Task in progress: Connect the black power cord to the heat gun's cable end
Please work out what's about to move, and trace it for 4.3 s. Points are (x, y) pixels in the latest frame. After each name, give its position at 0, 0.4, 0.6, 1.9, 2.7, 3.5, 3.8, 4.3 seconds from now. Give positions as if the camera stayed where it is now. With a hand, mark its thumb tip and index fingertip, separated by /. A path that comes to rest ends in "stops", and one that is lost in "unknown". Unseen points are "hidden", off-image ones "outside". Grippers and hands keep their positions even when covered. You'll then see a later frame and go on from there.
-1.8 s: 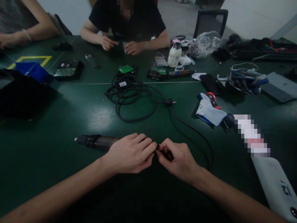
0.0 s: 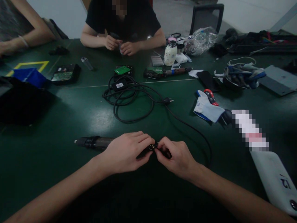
black and brown cylindrical power tool (heat gun): (112, 145) (112, 145) (112, 145) (112, 145) (112, 145) (112, 147) (112, 147) (56, 144)
left hand: (151, 152)/(152, 147) (149, 152)/(152, 147) (150, 150)/(151, 146) (150, 150)/(152, 146) (150, 150)/(153, 146) (151, 156)/(153, 153) (152, 155)/(154, 149) (102, 140)/(103, 135)
right hand: (157, 151)/(159, 151) (157, 151)/(159, 151) (157, 151)/(159, 151) (157, 151)/(159, 151) (156, 152)/(157, 151) (155, 154)/(157, 154) (155, 153)/(157, 153) (158, 158)/(157, 157)

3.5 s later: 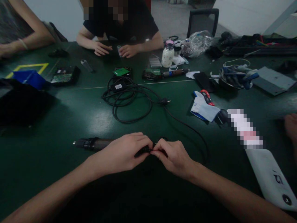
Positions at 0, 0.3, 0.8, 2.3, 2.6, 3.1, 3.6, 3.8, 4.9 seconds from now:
black and brown cylindrical power tool (heat gun): (111, 146) (112, 146) (55, 145) (106, 137) (107, 136) (96, 154) (99, 154) (99, 154) (105, 152)
left hand: (149, 154)/(151, 152) (150, 153)/(152, 147) (102, 140)/(102, 135) (142, 172)/(149, 166) (122, 157)/(131, 151) (133, 154)/(140, 142) (132, 157)/(139, 151) (132, 160)/(140, 154) (142, 157)/(146, 151)
right hand: (153, 152)/(155, 152) (153, 152)/(155, 151) (156, 155)/(155, 155) (160, 155)/(154, 157) (152, 170)/(152, 163) (151, 159)/(148, 156) (147, 164)/(146, 166) (140, 176)/(142, 174) (152, 159)/(154, 160)

